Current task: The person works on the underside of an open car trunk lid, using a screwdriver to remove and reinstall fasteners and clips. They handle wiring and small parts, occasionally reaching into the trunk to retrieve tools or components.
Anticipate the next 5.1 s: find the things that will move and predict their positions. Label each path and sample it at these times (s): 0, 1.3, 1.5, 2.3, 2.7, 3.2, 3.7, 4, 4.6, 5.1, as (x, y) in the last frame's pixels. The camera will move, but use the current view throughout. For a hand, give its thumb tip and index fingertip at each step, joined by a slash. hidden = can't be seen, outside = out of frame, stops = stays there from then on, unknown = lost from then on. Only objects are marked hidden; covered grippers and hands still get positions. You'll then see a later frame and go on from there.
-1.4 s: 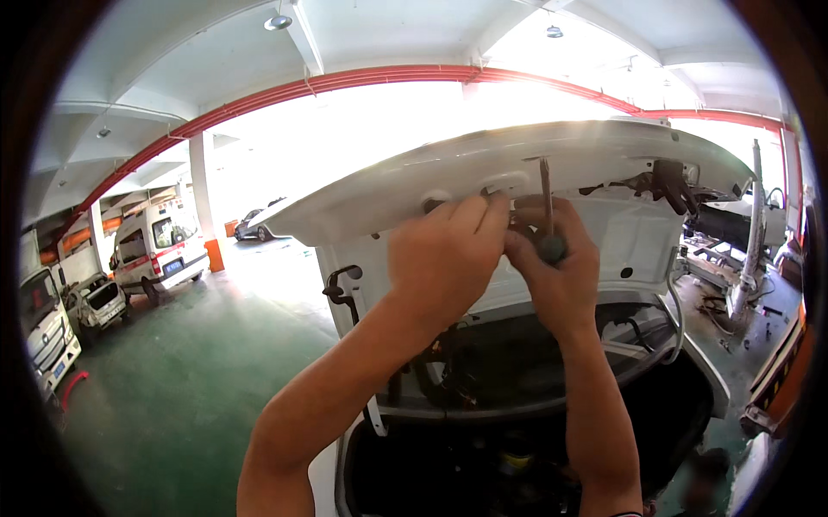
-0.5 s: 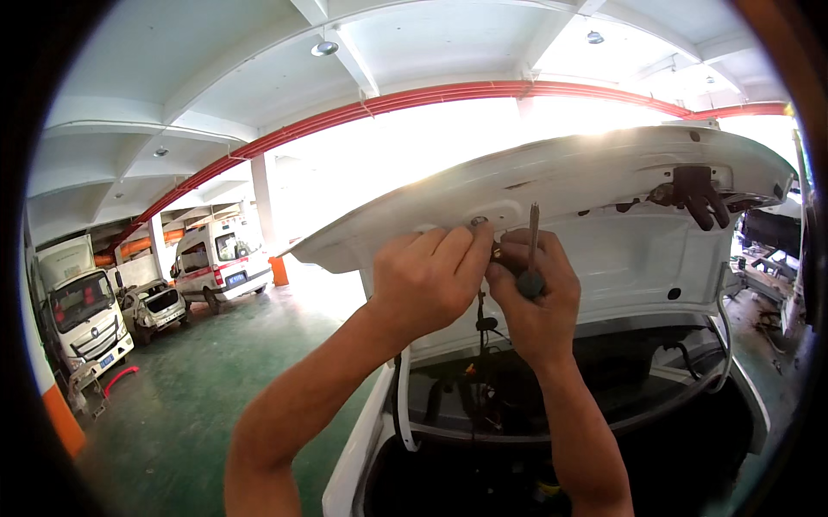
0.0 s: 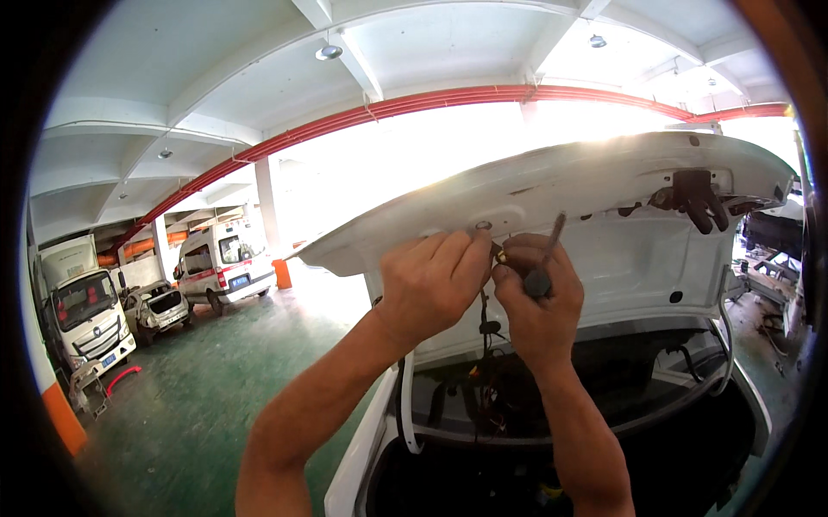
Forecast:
green-handled screwdriver: (545, 261) (586, 436) (571, 480) (552, 501) outside outside (539, 512) stops
round black rubber cap: hidden (556, 435) (542, 488) (532, 500) outside outside outside outside stops
left hand: (480, 253)/(481, 235) (467, 312)/(468, 285) (459, 456)/(459, 455) (490, 514)/(489, 515) outside outside outside stops
right hand: (501, 270)/(506, 256) (559, 437)/(556, 429) (546, 485)/(539, 481) (551, 491)/(533, 492) outside (557, 512)/(555, 515) (534, 515)/outside outside stops

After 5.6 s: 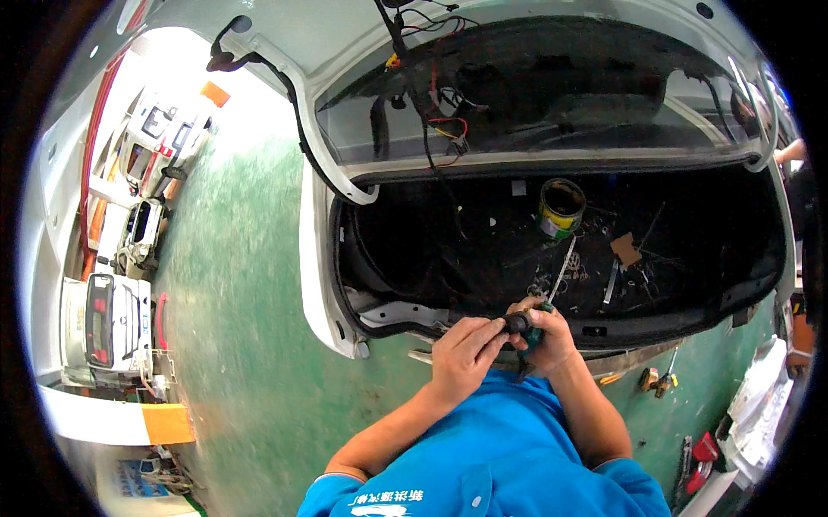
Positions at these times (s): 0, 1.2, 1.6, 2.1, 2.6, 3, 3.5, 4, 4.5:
green-handled screwdriver: (552, 296) (545, 305) (560, 299) (587, 312) (580, 313) stops
round black rubber cap: (515, 323) (511, 331) (508, 291) hidden hidden hidden hidden hidden hidden
left hand: (502, 336)/(500, 323) (498, 335)/(498, 322) (501, 294)/(498, 287) (541, 188)/(543, 182) (541, 200)/(540, 201) (534, 202)/(530, 204) (544, 201)/(547, 202) (538, 198)/(537, 198) (549, 210)/(553, 206)
right hand: (536, 312)/(521, 315) (526, 317)/(513, 320) (546, 310)/(551, 307) (578, 321)/(591, 313) (575, 324)/(588, 313) stops

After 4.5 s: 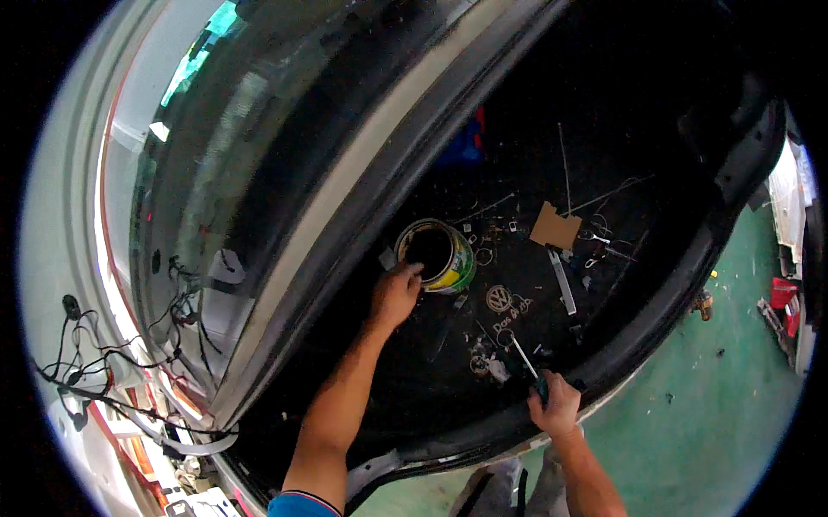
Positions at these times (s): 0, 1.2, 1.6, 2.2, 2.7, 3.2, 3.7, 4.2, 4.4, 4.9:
green-handled screwdriver: (534, 374) (588, 329) (589, 329) (587, 311) (548, 476) outside outside outside outside outside
small rectangular metal clip: (467, 227) hidden hidden (536, 354) outside outside hidden hidden hidden hidden
left hand: (417, 279)/(420, 268) (477, 238)/(471, 234) (474, 240)/(469, 234) (515, 353)/(518, 341) (447, 511)/(440, 492) outside outside outside outside outside
right hand: (534, 393)/(544, 372) (589, 344)/(599, 319) (589, 343)/(599, 319) (588, 330)/(600, 311) (477, 511)/(471, 495) outside outside outside outside outside

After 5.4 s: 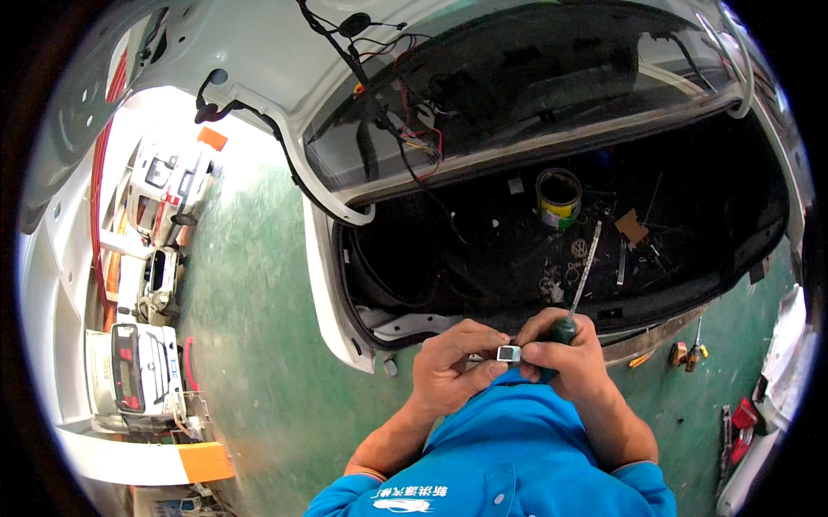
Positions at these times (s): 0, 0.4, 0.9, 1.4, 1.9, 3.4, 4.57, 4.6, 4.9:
small rectangular metal clip: (508, 353) (507, 357) (522, 356) (536, 351) (537, 350) (528, 333) stops
left hand: (506, 370)/(501, 341) (502, 370)/(504, 342) (512, 364)/(525, 339) (527, 354)/(542, 335) (530, 345)/(544, 339) (514, 344)/(524, 321) (505, 342)/(522, 323) stops
right hand: (527, 349)/(524, 341) (526, 359)/(522, 351) (538, 364)/(535, 356) (547, 362)/(545, 354) (550, 358)/(542, 355) (543, 354)/(537, 351) (539, 359)/(533, 358) stops

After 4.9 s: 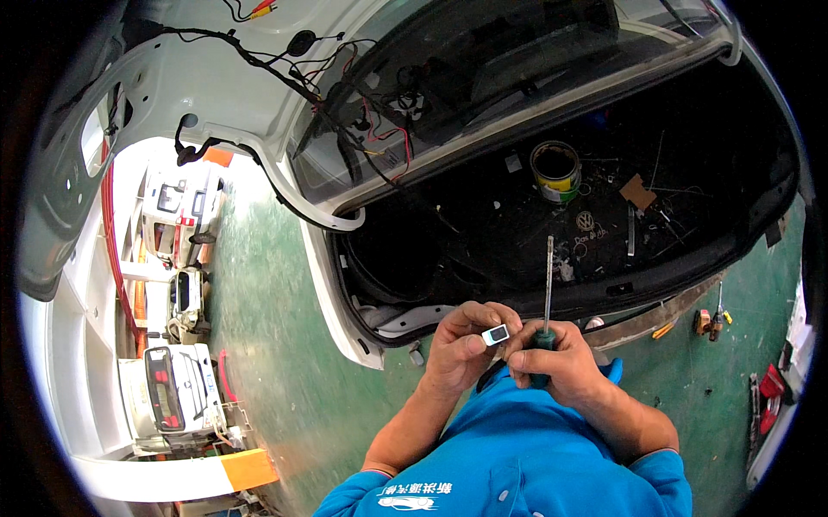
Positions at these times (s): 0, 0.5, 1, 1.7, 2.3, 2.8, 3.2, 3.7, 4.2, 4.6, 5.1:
green-handled screwdriver: (547, 317) (547, 319) (551, 319) (549, 318) (553, 317) (555, 316) (553, 314) (606, 319) (623, 316) (586, 294) hidden
small rectangular metal clip: (495, 335) (495, 340) (498, 338) (506, 340) (513, 345) (515, 348) hidden hidden hidden hidden hidden
left hand: (477, 344)/(495, 322) (479, 353)/(494, 324) (502, 353)/(497, 320) (503, 355)/(503, 307) (508, 360)/(511, 312) (509, 362)/(513, 316) (516, 357)/(523, 341) (538, 316)/(539, 308) (552, 317)/(550, 309) (487, 358)/(484, 351) (212, 313)/(181, 313)
right hand: (516, 358)/(510, 355) (514, 361)/(510, 357) (517, 354)/(513, 346) (519, 351)/(514, 342) (523, 352)/(520, 342) (525, 351)/(522, 341) (526, 345)/(523, 338) (588, 334)/(586, 334) (609, 334)/(609, 330) (588, 314)/(593, 297) (555, 299)/(558, 278)

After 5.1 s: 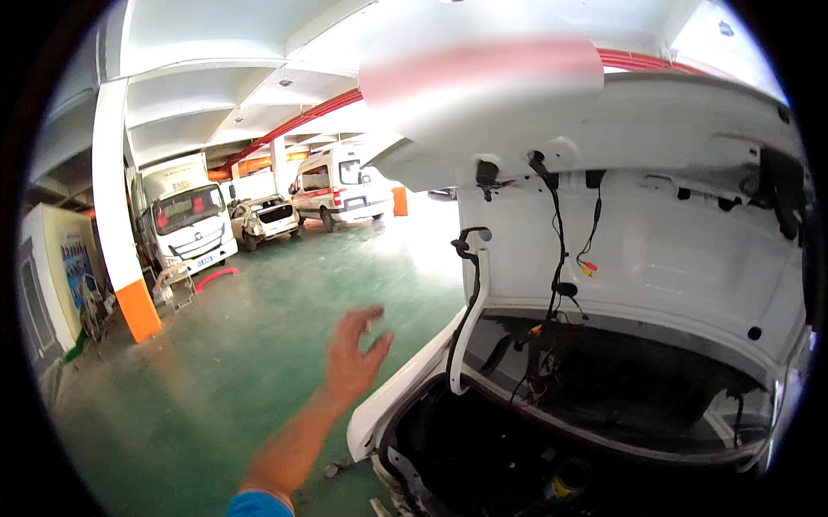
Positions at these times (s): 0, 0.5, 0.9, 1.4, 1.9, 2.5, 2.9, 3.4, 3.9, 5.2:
green-handled screwdriver: hidden hidden hidden hidden hidden (618, 176) (617, 213) (624, 420) (551, 492) outside
white car trunk lid: (634, 207) (645, 193) (645, 210) stops
black wiring harness: (561, 239) (561, 239) (561, 239) (561, 239) (564, 197) (537, 197) (543, 203) (559, 234) (561, 247) (561, 247)
left hand: (393, 340)/(381, 312) (467, 195)/(436, 115) (442, 233)/(438, 205) (557, 209)/(536, 179) (552, 178)/(565, 200) (573, 186)/(579, 205) (579, 195)/(580, 205) (564, 273)/(571, 243) (538, 227)/(530, 219) (523, 183)/(523, 177)
right hand: outside outside outside outside outside (563, 175)/(575, 159) (577, 185)/(593, 168) (590, 414)/(599, 408) (528, 492)/(533, 489) outside

